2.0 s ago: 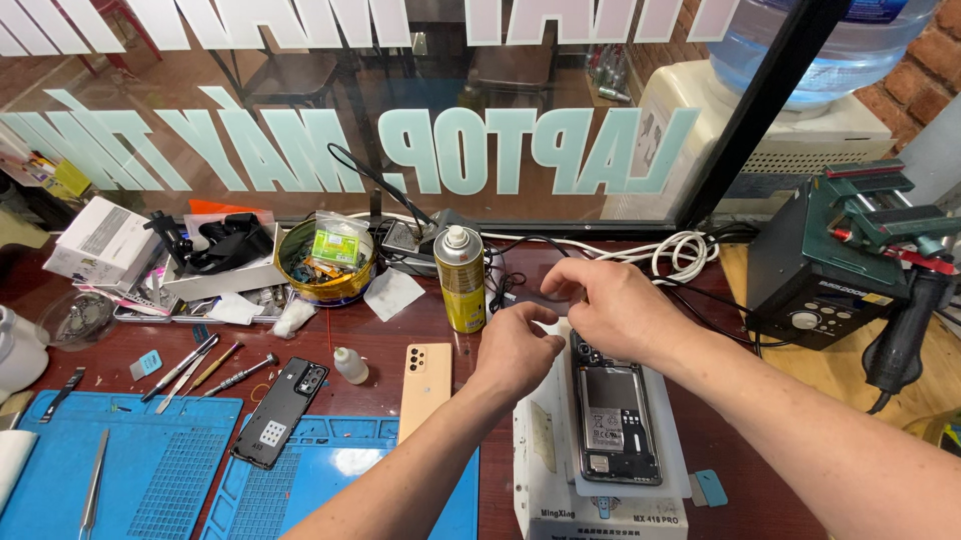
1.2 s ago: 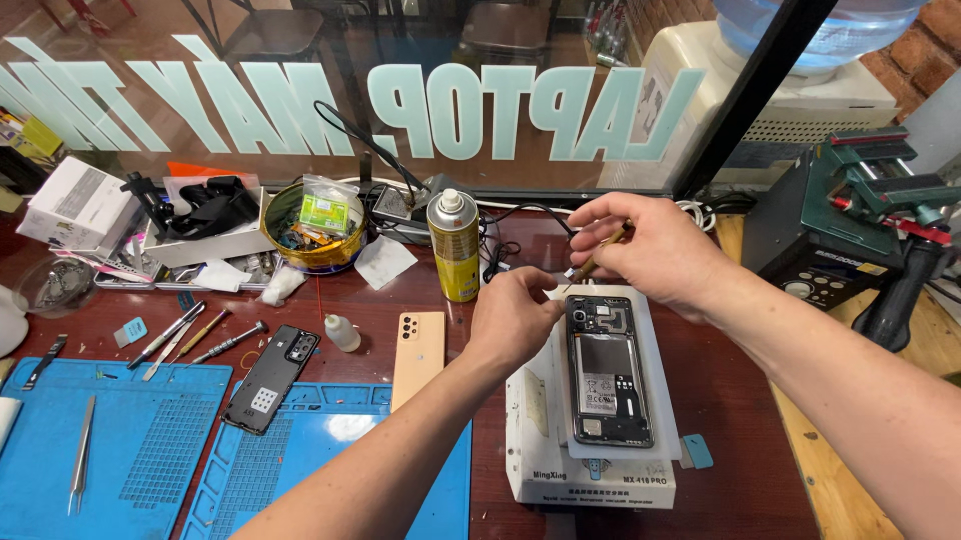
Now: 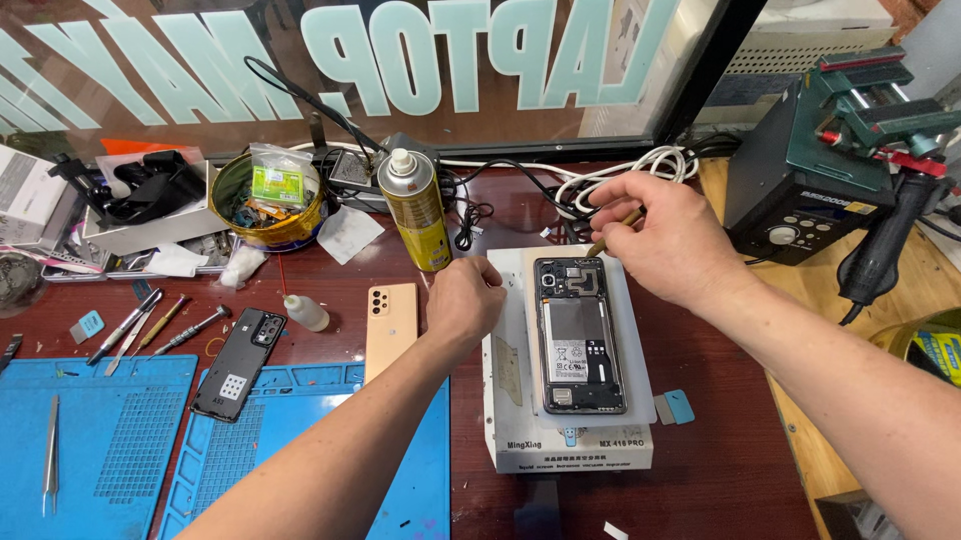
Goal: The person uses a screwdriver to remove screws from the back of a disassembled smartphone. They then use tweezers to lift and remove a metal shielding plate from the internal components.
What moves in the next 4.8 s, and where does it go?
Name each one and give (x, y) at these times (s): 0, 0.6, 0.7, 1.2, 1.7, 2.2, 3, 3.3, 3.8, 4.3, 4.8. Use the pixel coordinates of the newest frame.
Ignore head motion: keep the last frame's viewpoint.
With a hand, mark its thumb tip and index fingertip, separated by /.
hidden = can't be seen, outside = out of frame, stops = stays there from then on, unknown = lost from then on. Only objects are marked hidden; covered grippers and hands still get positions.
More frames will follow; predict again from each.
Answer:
gold precision screwdriver: (616, 234) (584, 247) (583, 249) (588, 226) (586, 249) (583, 245) (586, 250) (623, 200) (626, 228) (633, 225) (653, 230)
left hand: (496, 292)/(495, 285) (510, 289)/(498, 284) (510, 291)/(498, 285) (518, 235)/(513, 238) (552, 269)/(550, 267) (545, 269)/(547, 266) (545, 278)/(547, 254) (563, 280)/(548, 248) (509, 261)/(507, 257) (562, 274)/(554, 256) (497, 264)/(499, 257)
right hand: (609, 228)/(596, 201) (575, 226)/(561, 207) (584, 235)/(555, 216) (570, 238)/(547, 228) (583, 226)/(555, 222) (582, 224)/(558, 214) (595, 238)/(566, 220) (612, 204)/(593, 175) (627, 216)/(615, 195) (623, 221)/(616, 192) (645, 220)/(640, 196)

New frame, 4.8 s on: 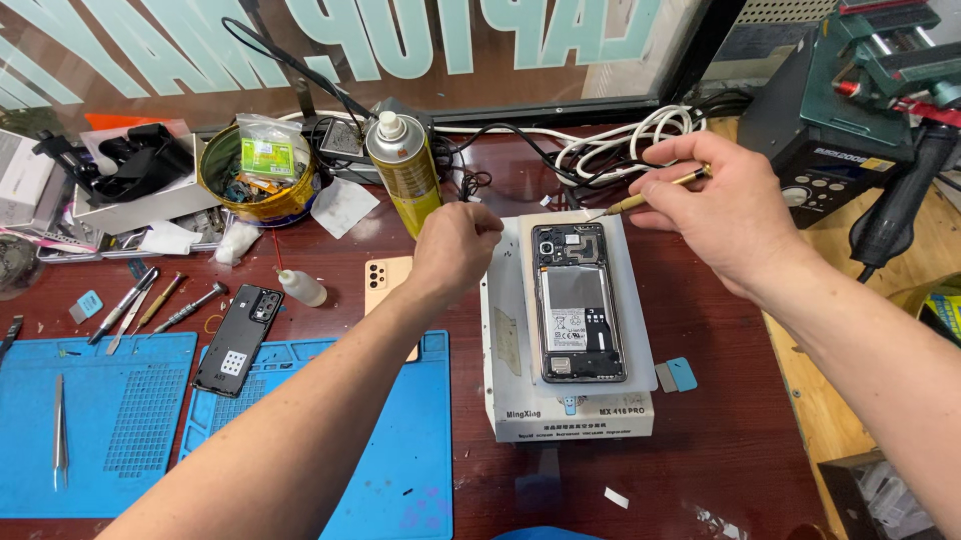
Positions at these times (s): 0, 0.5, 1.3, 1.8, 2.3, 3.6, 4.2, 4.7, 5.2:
gold precision screwdriver: (655, 192) (658, 191) (648, 199) (629, 181) (608, 189) (611, 203) (626, 178) (619, 222) (614, 225)
left hand: (495, 233)/(498, 226) (497, 244)/(499, 234) (522, 272)/(527, 255) (548, 318)/(560, 304) (556, 317)/(567, 297) (574, 279)/(571, 263) (574, 243)/(573, 214) (485, 236)/(485, 233) (489, 258)/(486, 255)
right hand: (646, 180)/(642, 156) (648, 182)/(645, 157) (639, 193)/(638, 168) (604, 189)/(619, 176) (597, 177)/(566, 163) (598, 190)/(580, 168) (614, 165)/(594, 149) (609, 211)/(592, 196) (605, 213)/(588, 196)

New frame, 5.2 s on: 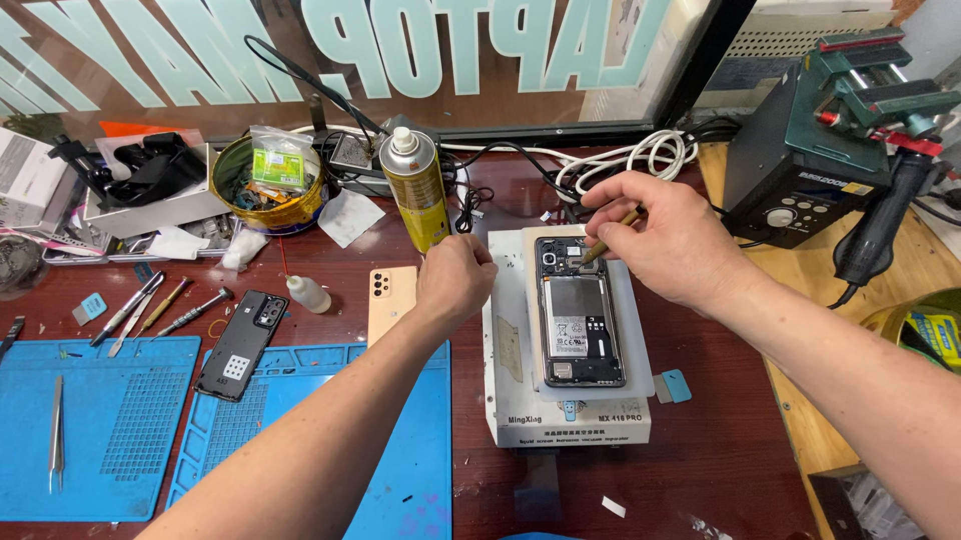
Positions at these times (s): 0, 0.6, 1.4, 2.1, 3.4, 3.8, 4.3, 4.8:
gold precision screwdriver: (613, 235) (591, 238) (589, 225) (593, 230) (591, 218) (583, 237) hidden hidden
left hand: (489, 267)/(486, 265) (507, 270)/(496, 266) (497, 273)/(493, 259) (536, 284)/(537, 273) (514, 264)/(513, 265) (491, 272)/(497, 268) (492, 266)/(496, 250) (491, 263)/(490, 237)
right hand: (604, 224)/(587, 207) (570, 246)/(558, 229) (578, 230)/(549, 222) (592, 225)/(556, 215) (573, 214)/(563, 194) (579, 231)/(562, 209) (534, 238)/(548, 224) (535, 240)/(515, 227)

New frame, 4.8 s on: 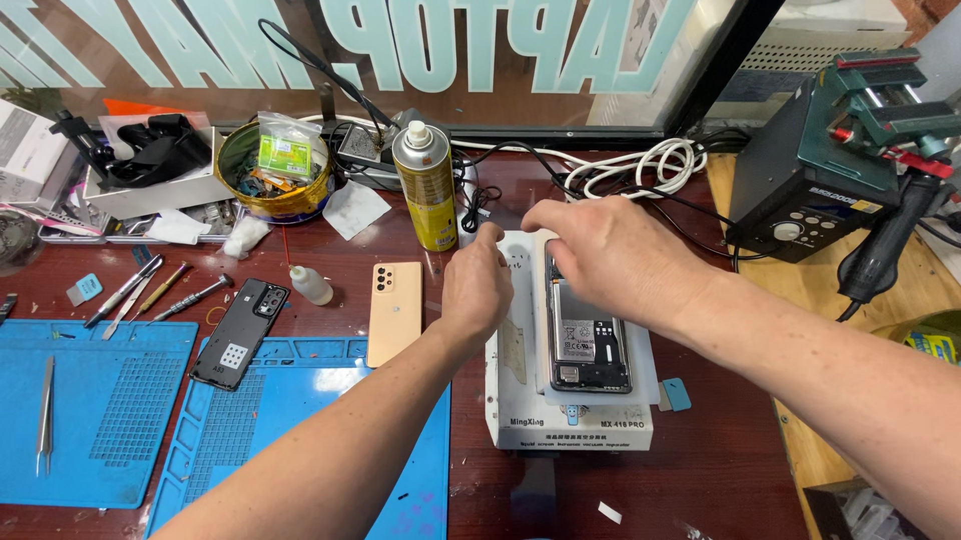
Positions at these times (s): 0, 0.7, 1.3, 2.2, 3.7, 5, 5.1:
gold precision screwdriver: hidden (571, 240) (560, 251) (587, 224) (659, 232) (624, 276) (617, 283)
left hand: (497, 262)/(498, 236) (512, 275)/(513, 260) (547, 281)/(543, 268) (546, 273)/(542, 274) (516, 263)/(508, 255) (574, 262)/(554, 235) (572, 277)/(540, 218)
right hand: (550, 241)/(529, 227) (565, 233)/(529, 222) (560, 242)/(531, 237) (582, 229)/(559, 212) (631, 241)/(620, 222) (614, 284)/(615, 283) (612, 294)/(618, 289)

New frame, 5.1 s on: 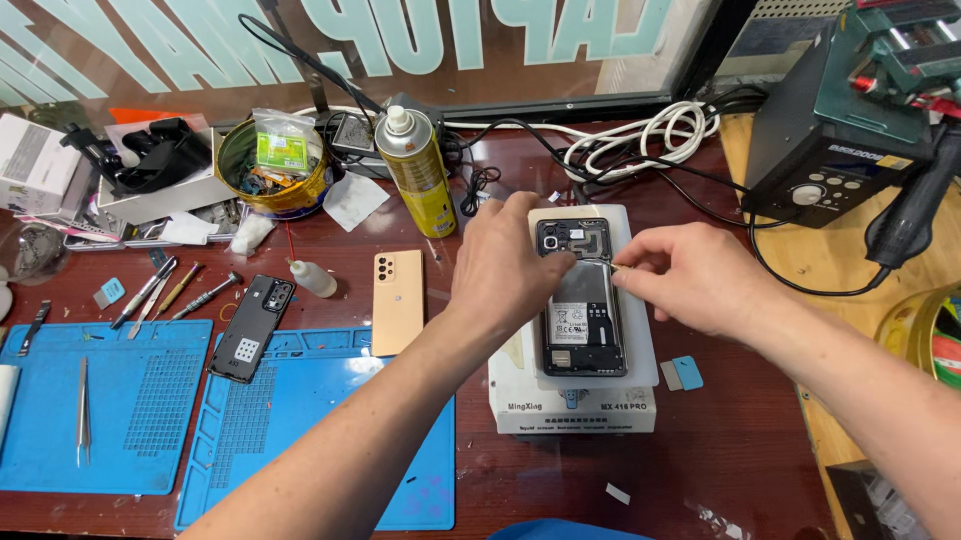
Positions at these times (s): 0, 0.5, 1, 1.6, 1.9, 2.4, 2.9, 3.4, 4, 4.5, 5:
gold precision screwdriver: (619, 266) (613, 269) (610, 274) (628, 285) (634, 300) (669, 302) (600, 222) (575, 246) (612, 221) (589, 237) (583, 234)
black shielding plate with grey flap: (577, 256) (577, 256) (577, 256) (577, 257) (570, 264) (571, 302) (570, 321) stops
left hand: (569, 262)/(534, 202) (586, 298)/(531, 219) (584, 299)/(532, 212) (578, 291)/(551, 225) (566, 297)/(545, 235) (566, 325)/(559, 281) (570, 324)/(549, 296) (549, 316)/(533, 297) stops
right hand: (613, 278)/(620, 272) (615, 275)/(621, 268) (607, 284)/(619, 279) (608, 287)/(617, 276) (610, 311)/(623, 291) (643, 309)/(651, 304) (587, 239)/(571, 221) (575, 260)/(563, 225) (597, 249)/(585, 213) (581, 250)/(574, 213) (581, 265)/(565, 221)

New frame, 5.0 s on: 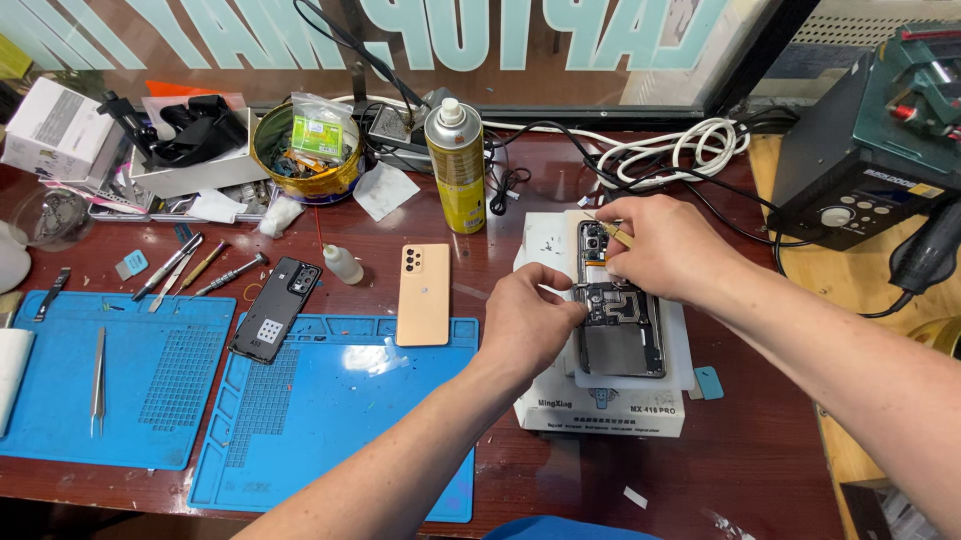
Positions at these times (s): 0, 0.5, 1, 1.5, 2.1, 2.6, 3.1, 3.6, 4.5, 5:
gold precision screwdriver: (617, 234) (621, 235) (597, 245) (608, 232) (675, 207) (628, 247) (771, 163) (739, 310) (735, 376) (736, 186)
black shielding plate with grey flap: (611, 318) (610, 316) (608, 319) (608, 319) (605, 317) (587, 288) (710, 167) (738, 299) stops
left hand: (581, 311)/(565, 291) (582, 310)/(565, 292) (582, 312)/(565, 293) (581, 312)/(567, 292) (577, 306)/(566, 293) (533, 265)/(533, 248) (551, 208)/(553, 210) (580, 220)/(583, 218) (579, 239)/(581, 233) (596, 231)/(597, 227)
right hand: (614, 264)/(600, 220) (613, 259)/(599, 204) (610, 265)/(587, 217) (600, 249)/(581, 208) (651, 220)/(643, 191) (601, 264)/(593, 259) (746, 148)/(755, 157) (723, 316)/(735, 304) (715, 393)/(729, 369) (762, 179)/(721, 164)

